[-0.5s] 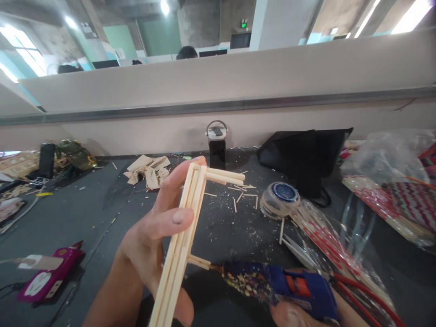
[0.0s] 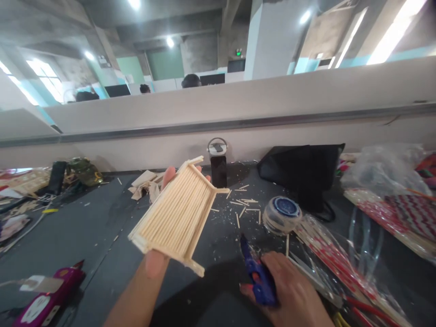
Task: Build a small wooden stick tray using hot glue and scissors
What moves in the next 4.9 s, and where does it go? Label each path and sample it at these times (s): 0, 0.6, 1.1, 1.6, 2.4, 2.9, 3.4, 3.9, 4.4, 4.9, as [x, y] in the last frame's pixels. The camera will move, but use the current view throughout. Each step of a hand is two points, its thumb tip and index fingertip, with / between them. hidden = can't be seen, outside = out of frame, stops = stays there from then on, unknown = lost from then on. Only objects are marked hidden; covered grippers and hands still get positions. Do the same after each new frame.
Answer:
wooden stick tray: hidden [203, 217] [207, 222] [208, 218] [214, 220] [217, 232] [215, 253] [206, 250] [187, 229] [187, 238]
blue hot glue gun: [258, 274] [247, 268] [250, 278] stops
right hand: [253, 281]/[262, 280] [258, 283]/[252, 267] [253, 235]/[255, 218] [296, 216]/[288, 238] [266, 223]/[259, 229] [267, 230]/[266, 230] [260, 236]/[257, 246] [274, 241]/[274, 253] [312, 264]/[308, 270] [313, 276]/[307, 270]

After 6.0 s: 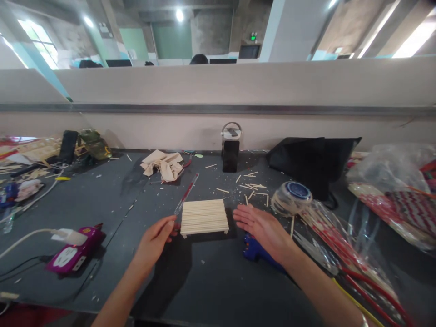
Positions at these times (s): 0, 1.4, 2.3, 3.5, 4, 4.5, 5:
wooden stick tray: [204, 217] [204, 217] [204, 217] [191, 218] [183, 218] [176, 218] [199, 214]
left hand: [175, 221]/[179, 219] [179, 232]/[173, 217] [183, 234]/[173, 215] [173, 215]/[171, 204] unknown
right hand: [245, 205]/[237, 207] [243, 260]/[233, 249] [235, 281]/[228, 276] [201, 309]/[209, 252] outside/[128, 271] outside outside/[205, 318]

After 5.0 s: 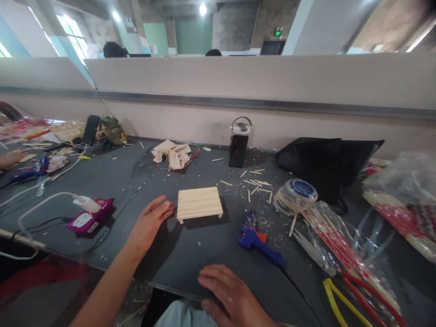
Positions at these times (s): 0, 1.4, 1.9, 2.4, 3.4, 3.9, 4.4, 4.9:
left hand: [170, 204]/[168, 198] [179, 216]/[183, 207] [179, 219]/[184, 209] [180, 218]/[186, 207] [177, 218]/[186, 209] stops
right hand: [205, 306]/[194, 288] [222, 270]/[216, 257] stops

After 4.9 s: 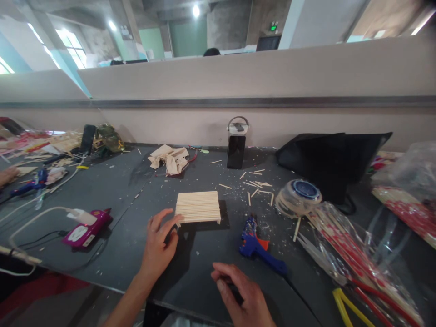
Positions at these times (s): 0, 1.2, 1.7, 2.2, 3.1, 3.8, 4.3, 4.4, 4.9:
wooden stick tray: [198, 206] [198, 206] [200, 207] [193, 215] hidden [200, 207] stops
left hand: [172, 229]/[182, 218] [173, 228]/[180, 217] [202, 233]/[212, 190] [194, 201]/[186, 189] unknown

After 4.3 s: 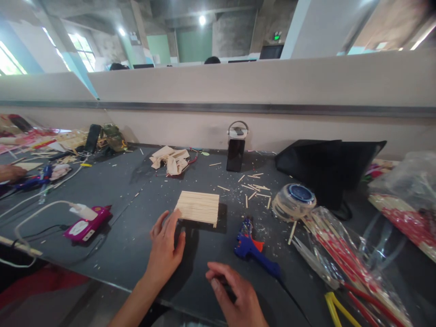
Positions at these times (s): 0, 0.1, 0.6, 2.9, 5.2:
wooden stick tray: [198, 207] [198, 207] [198, 207] [217, 210] [190, 161]
left hand: [181, 231]/[180, 212] [180, 231]/[180, 213] [181, 232]/[182, 212] [211, 196]/[210, 202] [158, 139]/[209, 138]
right hand: [215, 282]/[207, 268] [215, 282]/[207, 270] [216, 282]/[208, 269] [262, 244]/[256, 228] unknown

